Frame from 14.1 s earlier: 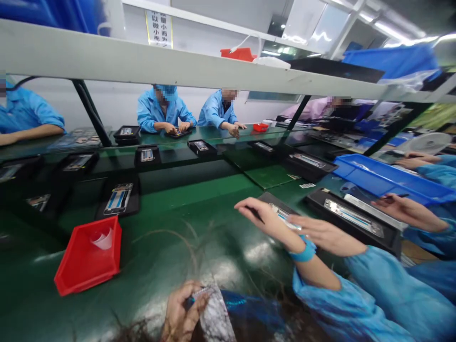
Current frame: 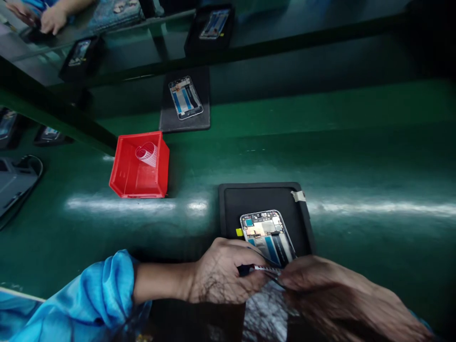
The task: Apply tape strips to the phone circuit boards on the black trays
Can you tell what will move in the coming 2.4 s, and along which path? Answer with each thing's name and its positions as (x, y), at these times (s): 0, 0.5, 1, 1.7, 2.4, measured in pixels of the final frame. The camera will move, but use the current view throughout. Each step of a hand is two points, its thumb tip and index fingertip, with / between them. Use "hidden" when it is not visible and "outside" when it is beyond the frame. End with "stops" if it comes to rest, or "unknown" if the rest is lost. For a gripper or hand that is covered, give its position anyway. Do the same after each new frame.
black tweezers: hidden hidden (364, 268) (345, 222) (343, 227)
blue film strip: hidden hidden (321, 305) (319, 292) (318, 292)
left hand: (264, 276)/(270, 278) (264, 278)/(271, 278) (271, 282)/(272, 284) (269, 287)/(275, 287) (269, 287)/(274, 286)

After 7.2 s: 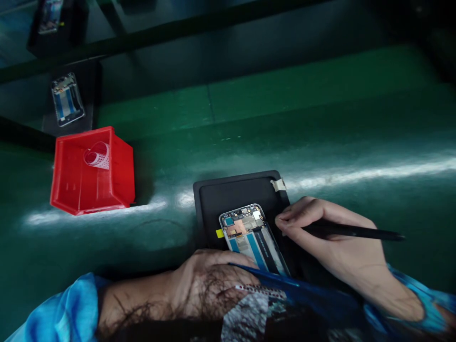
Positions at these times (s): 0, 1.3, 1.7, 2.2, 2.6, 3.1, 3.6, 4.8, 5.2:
black tweezers: (346, 231) (247, 207) (232, 112) (319, 311) (316, 313) (343, 329) (328, 327) (344, 330) (347, 335)
white sheet of black stickers: (248, 312) (248, 295) (231, 280) (243, 318) (259, 326) (266, 330) (258, 315) (264, 314) (264, 317)
blue film strip: (306, 293) hidden (293, 265) (248, 234) (269, 219) stops
tape-marked black tray with phone: (246, 236) (210, 135) (197, 18) (181, 56) stops
left hand: (238, 293)/(255, 283) (240, 316)/(243, 281) (228, 260)/(228, 251) (241, 264)/(240, 258) (250, 275)/(245, 259) (236, 277)/(224, 259) (247, 280)/(251, 264) (252, 284)/(260, 271) (262, 303)/(266, 277)
right hand: (282, 225)/(296, 233) (230, 195)/(225, 184) (219, 99)/(218, 87) (284, 277)/(271, 271) (270, 276)/(259, 272) (284, 279)/(280, 279) (274, 285)/(268, 280) (281, 287)/(276, 277) (283, 292)/(281, 286)

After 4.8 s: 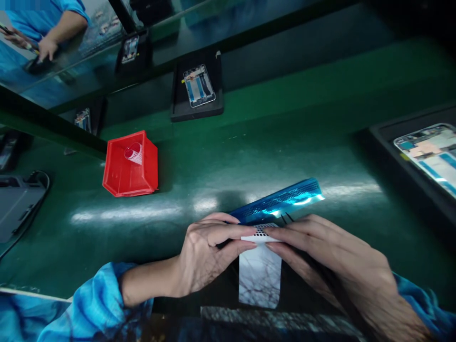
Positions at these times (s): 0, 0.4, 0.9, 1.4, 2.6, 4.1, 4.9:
black tweezers: (324, 274) (324, 274) (328, 279) (312, 266) (322, 268) outside hidden
white sheet of black stickers: (259, 266) (257, 264) (252, 271) (261, 279) (257, 278) (225, 264) (232, 283)
blue film strip: (276, 202) (276, 202) (276, 202) (276, 202) (276, 202) (275, 211) (324, 266)
left hand: (251, 247)/(256, 234) (257, 256)/(260, 234) (244, 257)/(260, 246) (244, 268)/(265, 257) (245, 253)/(252, 249) (226, 222)/(232, 225) (231, 262)/(244, 261)
right hand: (277, 250)/(268, 235) (277, 252)/(270, 239) (276, 254)/(268, 236) (276, 257)/(268, 251) (277, 255)/(275, 248) outside (340, 227)/(318, 205)

